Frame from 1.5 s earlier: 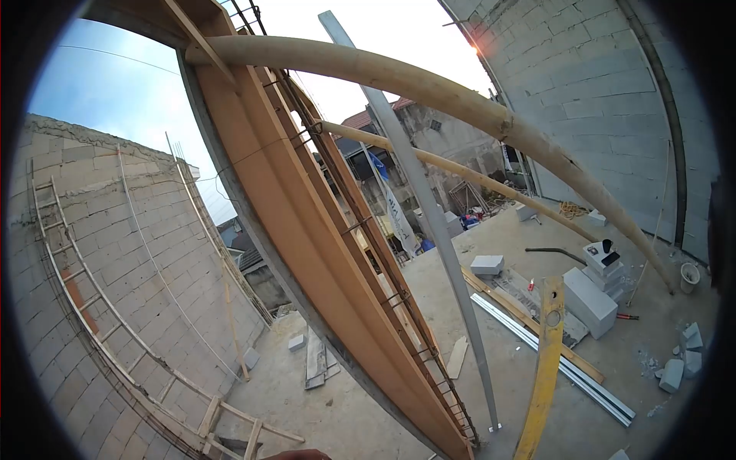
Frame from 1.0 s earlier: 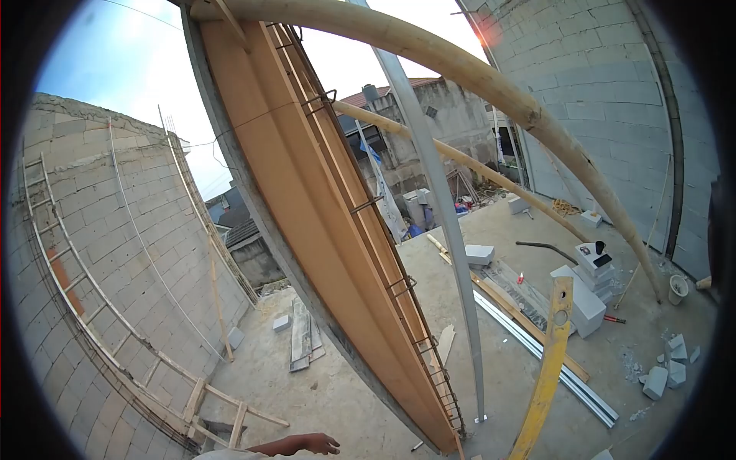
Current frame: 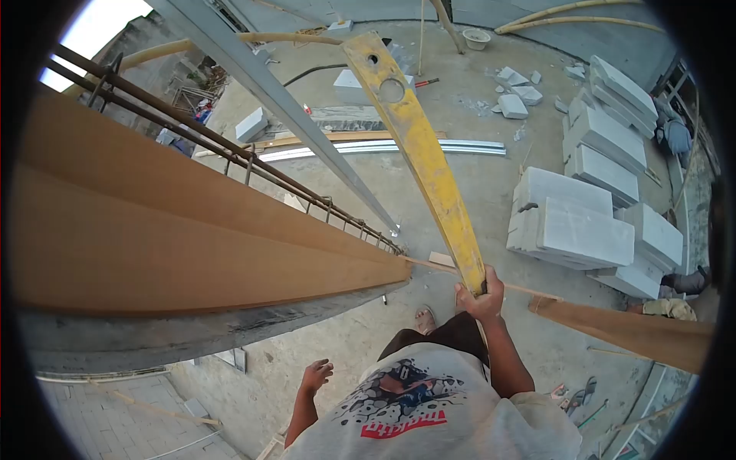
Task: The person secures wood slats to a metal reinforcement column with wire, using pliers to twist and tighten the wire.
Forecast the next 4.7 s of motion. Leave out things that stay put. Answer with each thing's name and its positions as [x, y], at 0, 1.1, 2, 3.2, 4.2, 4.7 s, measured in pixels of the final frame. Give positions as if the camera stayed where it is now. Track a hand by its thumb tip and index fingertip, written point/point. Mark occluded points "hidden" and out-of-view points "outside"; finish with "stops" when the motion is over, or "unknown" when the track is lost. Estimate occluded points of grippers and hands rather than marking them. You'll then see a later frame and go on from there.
yellow spirit level: [437, 184] [518, 201] [476, 159] [498, 122] [533, 79] [556, 35]
left hand: [331, 365]/[328, 362] [374, 358]/[368, 355] [367, 332]/[365, 331] [432, 239]/[427, 237] [461, 110]/[457, 115] [485, 83]/[481, 89]
right hand: [459, 286]/[475, 266] [523, 298]/[535, 287] [498, 245]/[513, 237] [511, 137]/[522, 147] [544, 98]/[555, 109] [562, 57]/[570, 58]

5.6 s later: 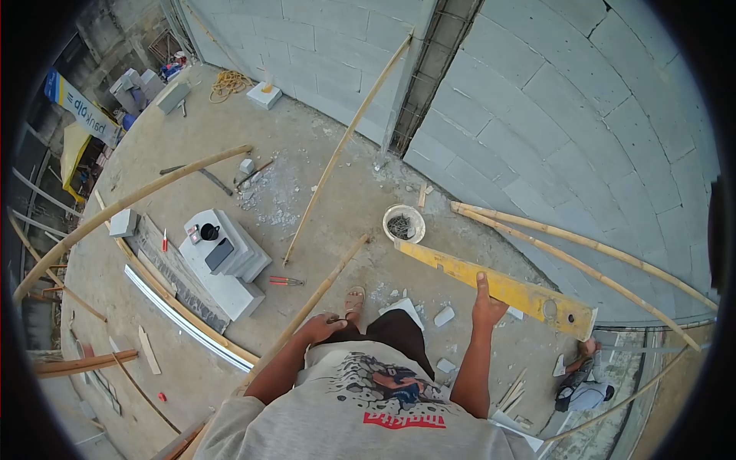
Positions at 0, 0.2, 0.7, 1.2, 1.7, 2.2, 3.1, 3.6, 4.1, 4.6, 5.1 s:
yellow spirit level: [495, 285] [479, 218] [453, 138] [442, 126] [412, 111] [402, 71] [396, 92] [402, 91] [404, 88] [407, 91] [398, 87]
left hand: [341, 324]/[336, 319] [358, 323]/[356, 319] [387, 228]/[391, 236] [379, 172]/[372, 177] [291, 139]/[290, 143] [260, 107]/[259, 111] [248, 114]/[247, 119] [270, 112]/[268, 118] [283, 110]/[280, 115] [300, 97]/[298, 101] [333, 76]/[336, 83]
right hand: [479, 277]/[494, 274] [471, 214]/[484, 211] [450, 139]/[455, 134] [433, 127]/[437, 125] [413, 118]/[422, 119] [406, 80]/[419, 85] [395, 98]/[398, 106] [398, 99]/[401, 102] [400, 95]/[404, 99] [397, 99]/[402, 104] [398, 93]/[404, 105]

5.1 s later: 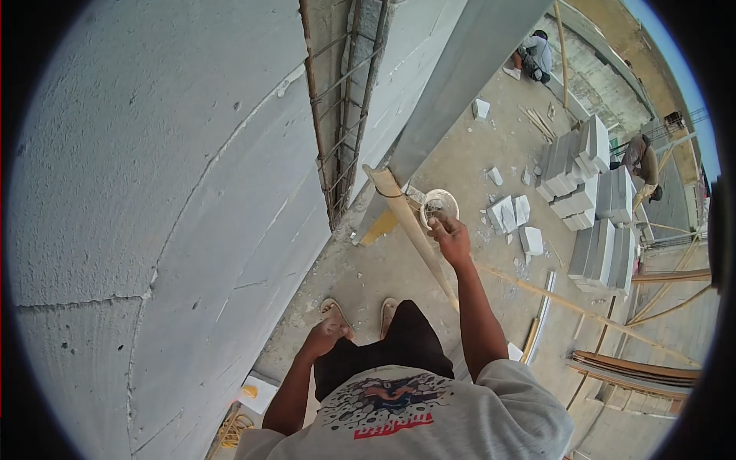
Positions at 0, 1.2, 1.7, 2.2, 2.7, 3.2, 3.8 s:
yellow spirit level: [385, 222] [387, 218] [388, 217] [384, 182] [384, 191] stops
left hand: [350, 329]/[343, 320] [354, 214]/[411, 186] [373, 254]/[404, 189] unknown
right hand: [429, 225]/[433, 216] [373, 217]/[385, 215] [372, 217]/[383, 217] [361, 238]/[375, 231] [363, 239]/[369, 231] stops

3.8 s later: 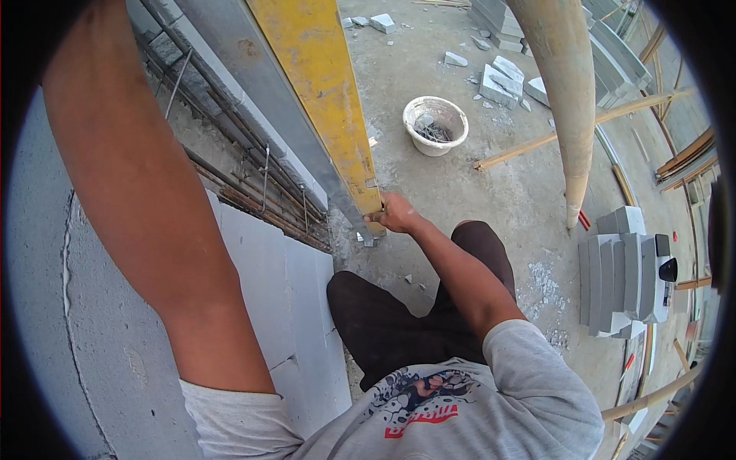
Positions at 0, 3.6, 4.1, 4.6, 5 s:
yellow spirit level: [328, 98] [327, 51] stops
red-handled pliers: [582, 220] hidden hidden [606, 225] [476, 254]

